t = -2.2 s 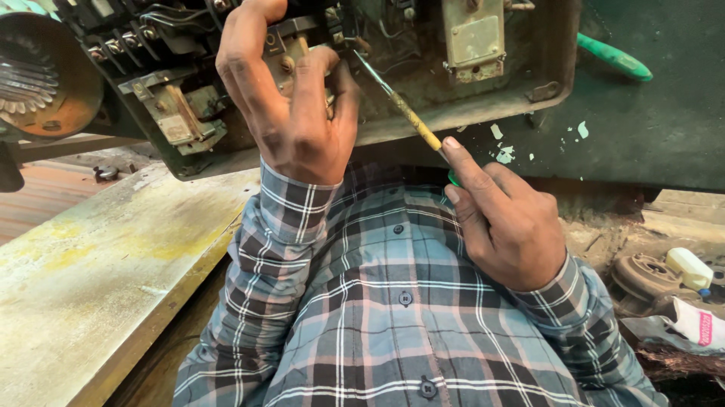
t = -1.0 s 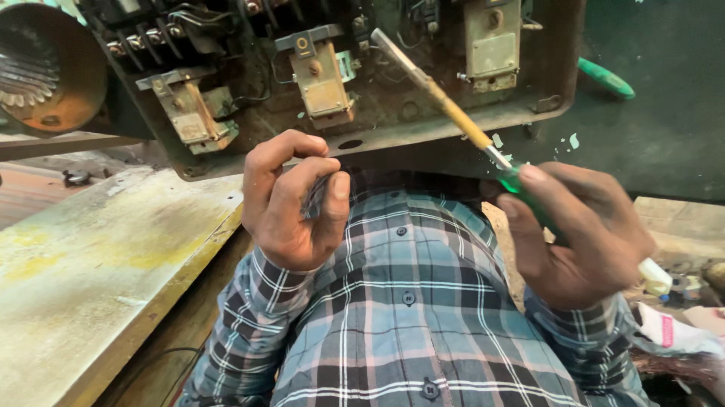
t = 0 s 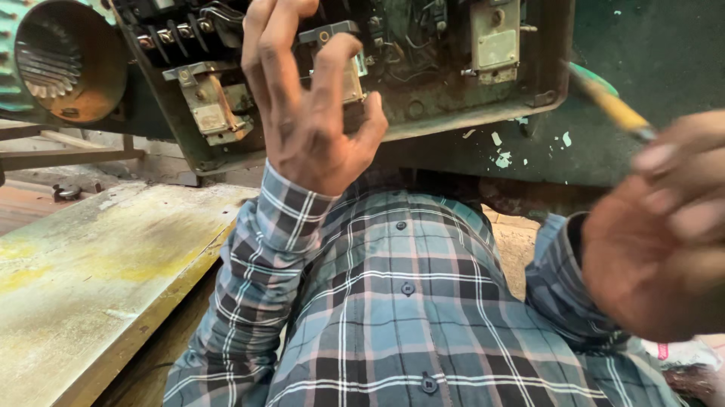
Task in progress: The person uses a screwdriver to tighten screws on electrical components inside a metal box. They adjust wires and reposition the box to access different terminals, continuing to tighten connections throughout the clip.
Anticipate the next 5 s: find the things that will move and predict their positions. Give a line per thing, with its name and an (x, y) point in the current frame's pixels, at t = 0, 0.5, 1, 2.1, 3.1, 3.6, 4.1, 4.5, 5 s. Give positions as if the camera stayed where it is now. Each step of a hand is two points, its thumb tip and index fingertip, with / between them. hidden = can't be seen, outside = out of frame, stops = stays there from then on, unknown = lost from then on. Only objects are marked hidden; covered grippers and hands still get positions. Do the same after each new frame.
green-handled screwdriver with yellow-sleeved shaft: (646, 133) (650, 160) (560, 181) (488, 125) (506, 148) (492, 154) (498, 139) (487, 93) (520, 112)
left hand: (360, 100)/(347, 55) (371, 54)/(362, 42) (371, 65)/(372, 56) (380, 65)/(369, 54) (378, 71)/(370, 62) (383, 69)/(371, 53) (382, 65)/(367, 49) (381, 67)/(367, 54) (385, 63)/(372, 52)
right hand: (701, 261)/(670, 243) (704, 356)/(673, 315) (598, 290)/(632, 280) (557, 172)/(592, 179) (572, 134)/(570, 156) (561, 175)/(587, 163) (527, 166)/(577, 183) (559, 149)/(583, 147) (702, 173)/(641, 178)

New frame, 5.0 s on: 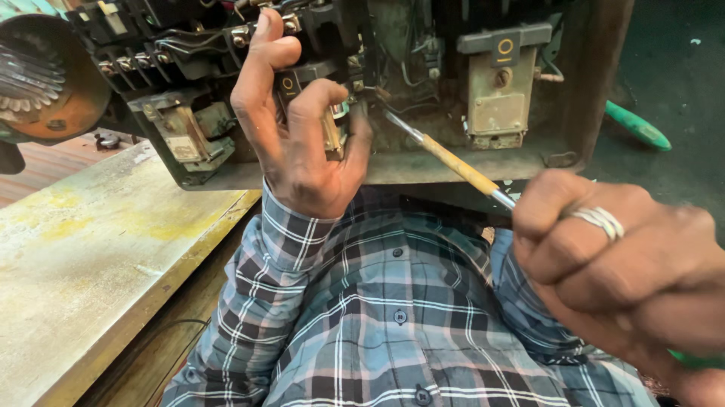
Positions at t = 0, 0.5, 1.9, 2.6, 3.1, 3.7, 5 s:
green-handled screwdriver with yellow-sleeved shaft: (502, 198) (422, 186) (213, 324) outside (403, 189) (391, 189) (410, 161)
left hand: (360, 95)/(339, 89) (366, 123)/(347, 105) (344, 151)/(324, 137) (357, 143)/(298, 110) (347, 112)/(315, 80) (345, 94)/(319, 74) (336, 86)/(332, 76)
right hand: (686, 386)/(631, 311) (514, 363)/(587, 339) outside/(232, 303) (426, 245)/(423, 174) (370, 205)/(379, 97) (368, 203)/(368, 97) (381, 204)/(378, 95)

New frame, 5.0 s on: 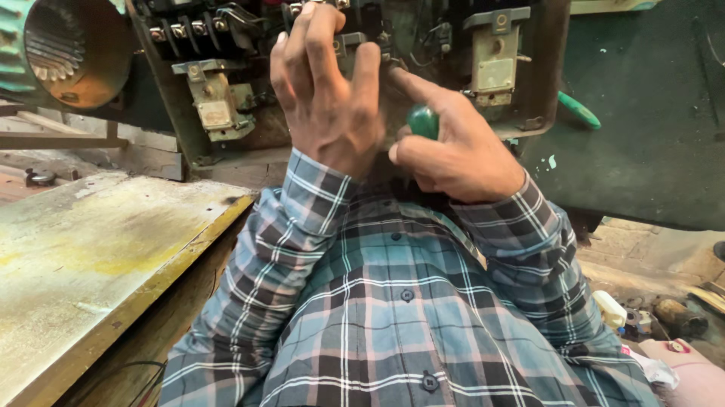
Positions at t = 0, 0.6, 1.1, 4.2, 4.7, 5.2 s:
green-handled screwdriver with yellow-sleeved shaft: (423, 122) (416, 118) (585, 183) (461, 178) (462, 174) (457, 158)
right hand: (403, 153)/(393, 77) (400, 132)/(392, 64) (616, 215)/(625, 169) (474, 212)/(468, 168) (474, 208)/(468, 167) (476, 191)/(460, 154)

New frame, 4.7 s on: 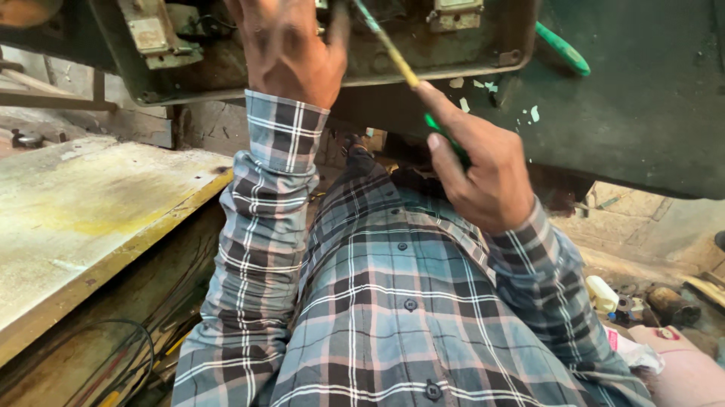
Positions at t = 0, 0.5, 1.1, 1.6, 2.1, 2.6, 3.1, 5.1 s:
green-handled screwdriver with yellow-sleeved shaft: (420, 93) (418, 77) (425, 76) (420, 61) (417, 51) (456, 18) outside outside
right hand: (435, 137)/(424, 81) (440, 122)/(417, 68) (444, 119)/(420, 62) (446, 100)/(419, 52) (448, 95)/(421, 47) (475, 52)/(509, 17) outside outside

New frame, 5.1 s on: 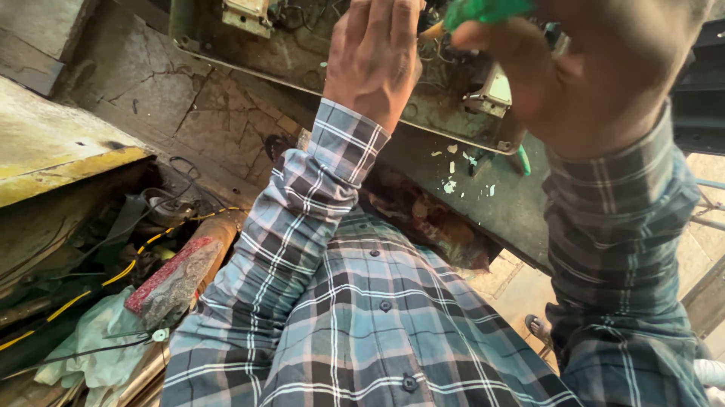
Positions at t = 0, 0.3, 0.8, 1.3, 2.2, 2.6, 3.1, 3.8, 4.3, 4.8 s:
green-handled screwdriver with yellow-sleeved shaft: (462, 15) (456, 22) (464, 16) (466, 15) (456, 19) (474, 27) (481, 18) (478, 22) (484, 12) (477, 29)
left hand: (407, 34)/outside (410, 29)/outside (411, 35)/outside (403, 36)/outside (406, 32)/outside (440, 46)/(416, 0) (414, 35)/outside (422, 45)/(421, 2) (417, 48)/(424, 0) (413, 42)/(419, 0)
right hand: (484, 52)/(507, 2) (462, 52)/outside (472, 46)/outside (466, 64)/outside (458, 61)/outside (458, 58)/outside (457, 57)/outside (461, 40)/outside (456, 41)/outside (451, 23)/outside

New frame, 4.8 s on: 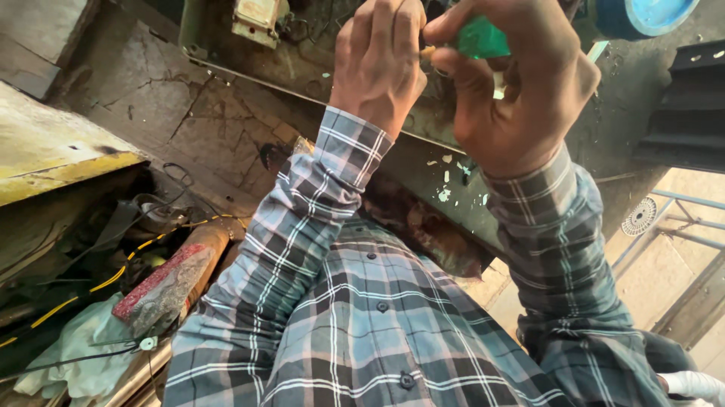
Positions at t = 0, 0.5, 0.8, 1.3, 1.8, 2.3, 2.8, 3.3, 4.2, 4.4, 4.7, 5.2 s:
green-handled screwdriver with yellow-sleeved shaft: (473, 40) (480, 31) (470, 28) (455, 48) (478, 19) (469, 12) (473, 12) (483, 11) (493, 27) (486, 25) (470, 25) (533, 40)
left hand: (411, 50)/(418, 11) (409, 44)/(421, 7) (407, 44)/(418, 11) (404, 47)/(410, 5) (408, 56)/(419, 10) (398, 96)/(361, 7) (398, 95)/outside (400, 94)/(388, 22) (385, 79)/(391, 35) (383, 78)/(391, 36) (381, 74)/(389, 37) (385, 71)/(392, 31)
right hand: (450, 33)/outside (460, 32)/(471, 8) (452, 24)/outside (441, 53)/(445, 12) (498, 35)/outside (495, 31)/outside (490, 31)/outside (504, 22)/outside (497, 18)/outside (485, 23)/outside (459, 29)/outside (536, 20)/outside

